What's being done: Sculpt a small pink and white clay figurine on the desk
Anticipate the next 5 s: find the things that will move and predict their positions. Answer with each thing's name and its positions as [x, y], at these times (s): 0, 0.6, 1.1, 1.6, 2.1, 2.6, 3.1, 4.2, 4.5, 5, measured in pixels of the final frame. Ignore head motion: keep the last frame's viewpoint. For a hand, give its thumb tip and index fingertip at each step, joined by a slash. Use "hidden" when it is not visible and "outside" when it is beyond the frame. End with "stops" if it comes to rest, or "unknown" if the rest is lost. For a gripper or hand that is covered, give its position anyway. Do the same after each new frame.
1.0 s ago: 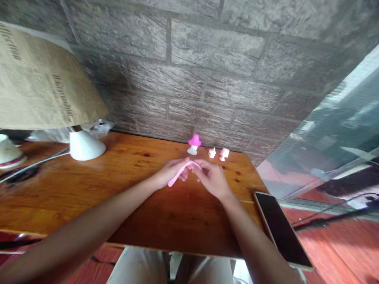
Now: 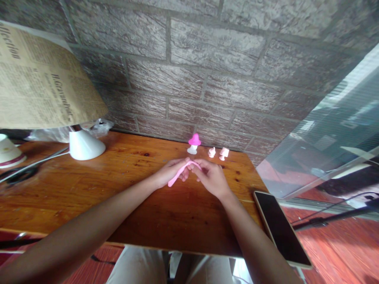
long curved pink clay piece: [182, 169] [182, 168] [184, 167] [182, 162] [182, 162] [181, 161] [182, 164] stops
left hand: [190, 159]/[190, 171] [191, 159]/[191, 171] [190, 158]/[191, 168] [185, 153]/[187, 165] [186, 154]/[188, 165] [184, 151]/[186, 165] [189, 156]/[188, 168] stops
right hand: [191, 167]/[188, 165] [191, 167]/[188, 165] [192, 166]/[191, 160] [192, 167]/[188, 164] [193, 166]/[190, 165] [191, 168]/[189, 173] [191, 167]/[188, 168] [190, 168]/[189, 171] stops

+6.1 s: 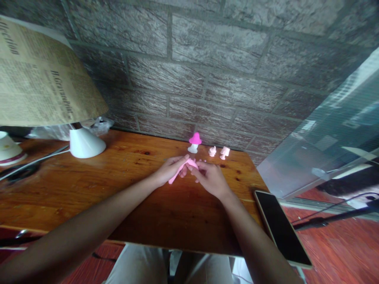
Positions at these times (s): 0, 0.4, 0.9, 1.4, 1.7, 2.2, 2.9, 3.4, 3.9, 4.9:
long curved pink clay piece: [184, 164] [183, 165] [181, 163] [180, 163] [180, 165] [186, 159] [188, 160] [192, 169] [192, 168] [194, 163]
left hand: [191, 156]/[189, 169] [190, 156]/[188, 169] [189, 155]/[187, 169] [185, 154]/[185, 165] [190, 158]/[189, 167] [189, 156]/[188, 167] [189, 156]/[188, 166] [192, 164]/[193, 164] [191, 164]/[193, 163] [188, 168]/[192, 162]
right hand: [190, 167]/[189, 173] [190, 168]/[189, 173] [188, 168]/[188, 173] [187, 167]/[185, 170] [191, 163]/[188, 163] [195, 159]/[190, 168] [195, 162]/[189, 171] [192, 167]/[187, 171] [191, 166]/[187, 172] [194, 163]/[190, 169]

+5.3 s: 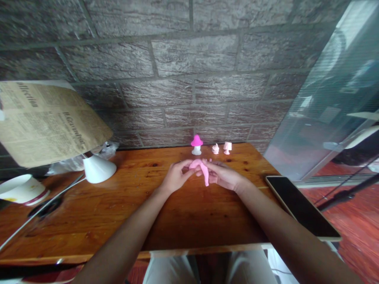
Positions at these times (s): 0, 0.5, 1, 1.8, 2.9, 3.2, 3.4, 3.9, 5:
long curved pink clay piece: [202, 165] [202, 165] [201, 167] [201, 170] [200, 169] [202, 172] [202, 172] [203, 171] [202, 179]
right hand: [202, 161]/[196, 168] [202, 162]/[196, 170] [200, 163]/[196, 173] [198, 164]/[193, 172] [199, 162]/[193, 173] [197, 166]/[194, 174] [198, 165]/[194, 172] [200, 163]/[195, 170] [196, 172]/[193, 184]

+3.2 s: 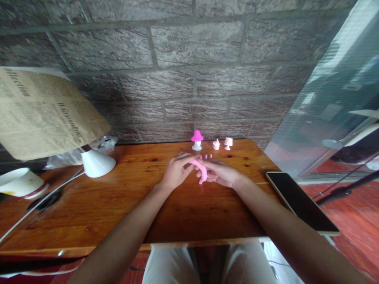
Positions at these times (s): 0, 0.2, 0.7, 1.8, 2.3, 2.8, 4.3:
long curved pink clay piece: [202, 167] [202, 167] [204, 166] [203, 174] [203, 176] [208, 165] [217, 155]
left hand: [196, 164]/[202, 157] [195, 163]/[201, 154] [195, 162]/[199, 153] [193, 164]/[199, 157] [194, 165]/[201, 157] [193, 156]/[189, 146] [201, 160]/[201, 171]
right hand: [198, 161]/[194, 168] [198, 160]/[194, 167] [200, 158]/[196, 165] [196, 167]/[194, 179] [196, 165]/[193, 181] [201, 153]/[198, 167] [214, 141]/[207, 151]

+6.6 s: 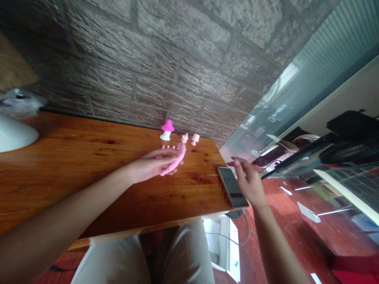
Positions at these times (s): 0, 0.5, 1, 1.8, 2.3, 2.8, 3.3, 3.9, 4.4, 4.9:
long curved pink clay piece: [177, 160] [152, 126] [161, 131] [159, 133] [148, 115] [166, 106] [170, 101] [161, 122] [156, 122] [156, 123]
left hand: [176, 160]/[180, 152] [156, 136]/[153, 127] [165, 142]/[159, 133] [154, 143]/[151, 132] [166, 124]/[160, 123] [177, 116]/[172, 108] [179, 114]/[173, 108] [170, 130]/[167, 134] [170, 134]/[166, 133] [169, 134]/[166, 134]
right hand: [230, 163]/[227, 160] [161, 133]/[156, 140] [155, 152]/[155, 148] [159, 147]/[157, 147] [177, 132]/[174, 136] [182, 133]/[179, 137] [180, 133]/[176, 136] [173, 138]/[168, 132] [167, 139]/[166, 134] [166, 140]/[162, 133]

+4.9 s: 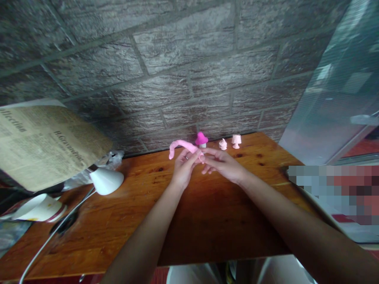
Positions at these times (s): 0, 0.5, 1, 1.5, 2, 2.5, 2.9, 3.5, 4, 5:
long curved pink clay piece: [186, 145] [186, 146] [187, 145] [188, 146] [188, 145] [190, 144] [189, 145] [174, 145] [173, 148] [170, 155]
pink and white clay mushroom figurine: [202, 140] [202, 140] [202, 140] [202, 140] [202, 140] [202, 140] [202, 140] [202, 140] [202, 140] [205, 152]
left hand: [201, 152]/[198, 152] [200, 152]/[198, 151] [199, 151]/[201, 155] [200, 153]/[201, 155] [200, 152]/[204, 156] [200, 151]/[203, 158] [200, 153]/[202, 159] [184, 150]/[182, 155] [178, 150]/[177, 152] [191, 152]/[186, 139]
right hand: [199, 159]/[195, 151] [200, 159]/[196, 148] [199, 164]/[193, 153] [200, 163]/[194, 157] [198, 165]/[193, 157] [199, 164]/[194, 156] [199, 163]/[194, 158] [201, 157]/[201, 159] [205, 152]/[203, 148] [202, 148]/[202, 142]

